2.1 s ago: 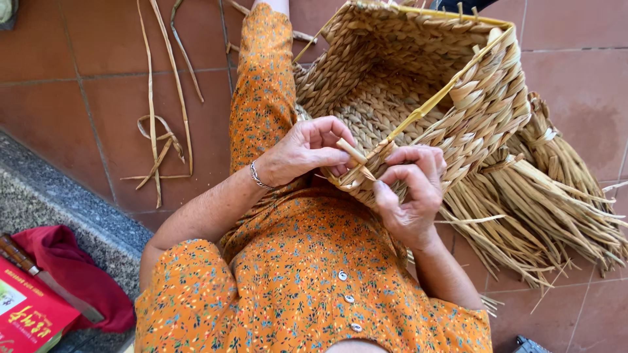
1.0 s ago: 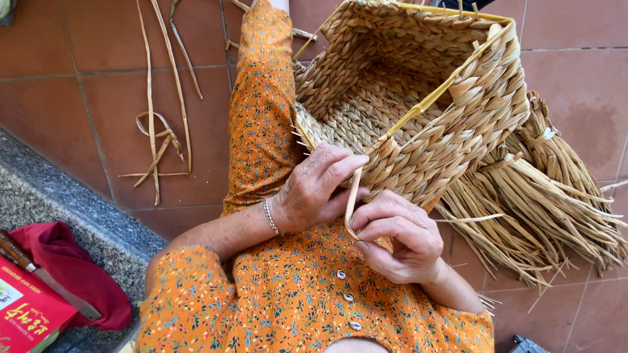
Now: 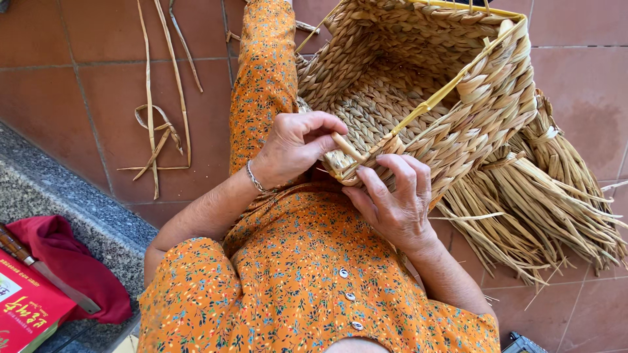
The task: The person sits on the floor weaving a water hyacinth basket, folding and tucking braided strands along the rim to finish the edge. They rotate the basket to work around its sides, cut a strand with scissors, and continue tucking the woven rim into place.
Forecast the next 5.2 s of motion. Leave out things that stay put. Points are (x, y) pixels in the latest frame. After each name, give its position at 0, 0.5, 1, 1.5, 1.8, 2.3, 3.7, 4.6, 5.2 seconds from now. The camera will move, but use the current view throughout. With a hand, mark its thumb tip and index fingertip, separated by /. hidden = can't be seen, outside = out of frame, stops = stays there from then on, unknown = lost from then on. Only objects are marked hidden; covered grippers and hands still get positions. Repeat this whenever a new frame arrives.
woven water hyacinth basket: (416, 94) (415, 97) (413, 96) (413, 96) (413, 94) (411, 94) (405, 103) stops
water hyacinth weaving strand: (347, 148) (346, 150) (347, 152) (347, 153) (350, 153) (369, 177) (339, 165) stops
left hand: (336, 139)/(342, 130) (336, 143)/(350, 133) (344, 152)/(356, 140) (348, 154)/(357, 141) (352, 158)/(362, 142) (345, 170)/(348, 149) (321, 166)/(324, 148) (332, 165)/(336, 157) (343, 169)/(345, 160)
right hand: (347, 187)/(361, 169) (347, 187)/(361, 169) (356, 174)/(365, 167) (359, 170)/(364, 165) (361, 169)/(364, 166) (391, 192)/(397, 194) (341, 188)/(347, 178) (344, 187)/(350, 176) (351, 175)/(357, 173)

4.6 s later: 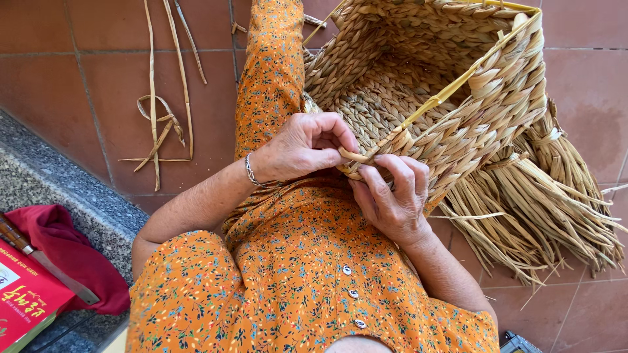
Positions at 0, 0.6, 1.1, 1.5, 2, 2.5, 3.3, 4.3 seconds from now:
woven water hyacinth basket: (425, 92) (423, 90) (419, 88) (418, 86) (416, 81) (413, 85) (418, 85) (422, 81)
water hyacinth weaving strand: (352, 155) (354, 155) (352, 154) (364, 180) (353, 162) (345, 154) (351, 151) (356, 152)
left hand: (343, 157)/(349, 148) (354, 161)/(356, 152) (348, 163)/(357, 146) (353, 176)/(358, 147) (344, 163)/(343, 151) (327, 160)/(336, 136) (345, 146)/(351, 134) (354, 156)/(355, 150)
right hand: (355, 179)/(363, 167) (364, 167)/(371, 163) (365, 167)/(371, 168) (378, 198)/(384, 198) (346, 197)/(356, 186) (352, 174)/(354, 161) (356, 168)/(358, 160) (363, 160)/(367, 155)

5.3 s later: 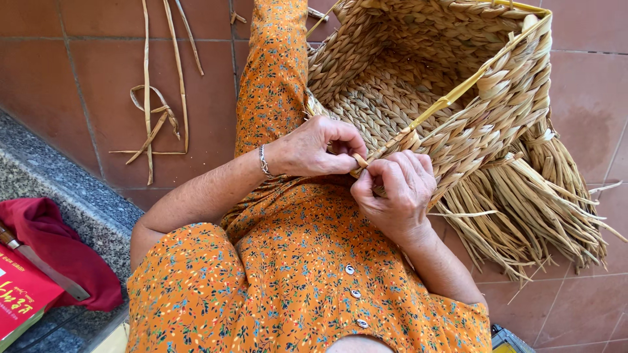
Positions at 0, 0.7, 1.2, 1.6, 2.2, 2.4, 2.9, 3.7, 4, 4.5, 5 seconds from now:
woven water hyacinth basket: (429, 92) (428, 95) (430, 91) (434, 89) (435, 88) (436, 89) (435, 85) (431, 82) (434, 86) (450, 80) (485, 50)
water hyacinth weaving strand: (360, 162) (356, 185) (357, 161) (365, 161) (363, 161) (363, 163) (365, 161) (362, 170) (356, 177) hidden hidden
left hand: (356, 164)/(362, 158) (351, 183)/(360, 159) (351, 159)/(354, 152) (363, 157)/(358, 149) (355, 158)/(360, 155) (356, 159)/(361, 154) (357, 158)/(364, 153) (354, 173)/(353, 154) (351, 171)/(352, 156) (312, 118)/(315, 113) (328, 41)/(284, 35)
right hand: (371, 168)/(374, 173) (359, 195)/(362, 199) (363, 179)/(370, 167) (363, 178)/(371, 166) (366, 177)/(372, 167) (365, 177)/(373, 169) (363, 176)/(374, 165) (365, 176)/(371, 177) (348, 191)/(360, 190) (382, 157)/(447, 111) (528, 84)/outside

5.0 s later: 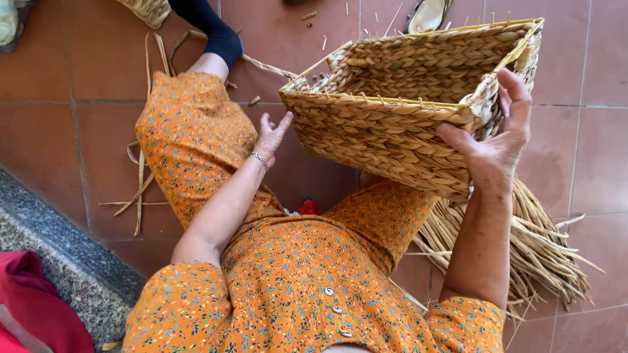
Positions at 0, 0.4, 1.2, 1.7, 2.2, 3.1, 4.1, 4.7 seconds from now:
woven water hyacinth basket: (412, 106) (373, 104) (321, 101) (320, 97) (318, 102) stops
left hand: (299, 101)/(266, 97) (265, 102)/(246, 93) (284, 114)/(285, 89) (381, 92)/(402, 76) (367, 119)/(381, 100) (352, 118)/(373, 105) (368, 99)/(373, 90) (358, 103)/(364, 91)
right hand: (438, 128)/(498, 76) (473, 108)/(512, 63) (400, 97)/(421, 75) (398, 105)/(404, 89) (400, 119)/(397, 103) (399, 121)/(400, 105) (401, 115)/(406, 102) (378, 117)/(381, 100)

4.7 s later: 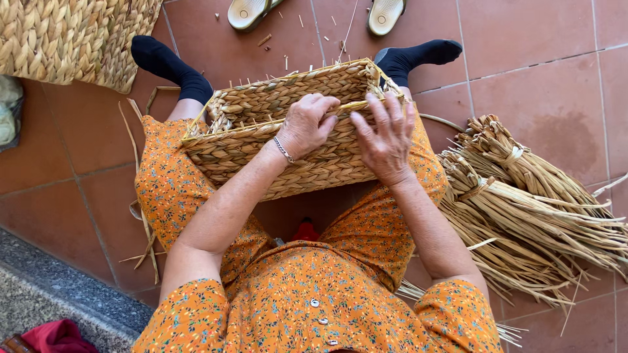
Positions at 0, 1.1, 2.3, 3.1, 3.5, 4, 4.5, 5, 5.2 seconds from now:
woven water hyacinth basket: (292, 129) (298, 129) (303, 126) (307, 125) (308, 126) (310, 121) (308, 115) (313, 114) (315, 112)
left hand: (334, 117)/(336, 103) (331, 106)/(335, 102) (306, 114)/(310, 94) (313, 131)/(322, 105) (317, 128)/(322, 105) (279, 118)/(285, 100) (282, 121)/(284, 107) (269, 131)/(281, 112) (272, 121)/(278, 109)
right hand: (360, 126)/(357, 109) (355, 130)/(347, 106) (344, 128)/(330, 110) (347, 130)/(332, 107) (348, 131)/(333, 110) (343, 132)/(334, 109) (304, 129)/(290, 112) (307, 125)/(291, 111) (306, 124)/(292, 108)

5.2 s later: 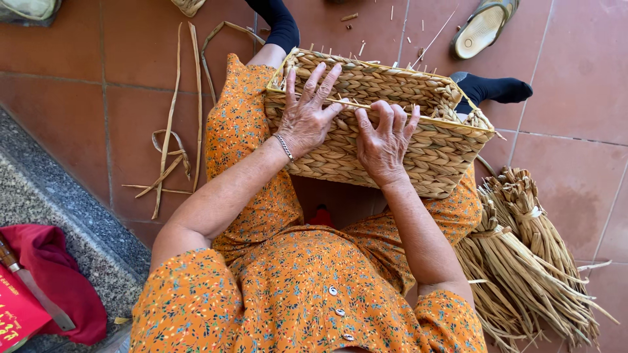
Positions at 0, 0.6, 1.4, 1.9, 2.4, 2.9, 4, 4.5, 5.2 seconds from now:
woven water hyacinth basket: (377, 123) (380, 118) (380, 116) (379, 113) (375, 112) (341, 135) (387, 189) (355, 167) (319, 125)
left hand: (331, 114)/(343, 106) (292, 114)/(295, 86) (318, 129)/(309, 91) (316, 134)/(303, 94) (264, 121)/(260, 104) (248, 128)/(245, 103) (318, 221)/(295, 178) (283, 195)/(269, 175) (242, 170)/(230, 137)
right hand: (363, 129)/(358, 111) (346, 126)/(340, 102) (341, 122)/(335, 97) (347, 113)/(353, 89) (368, 91)/(376, 100) (474, 83)/(456, 111) (451, 230)/(469, 195) (476, 218)/(476, 208) (418, 286)/(423, 297)

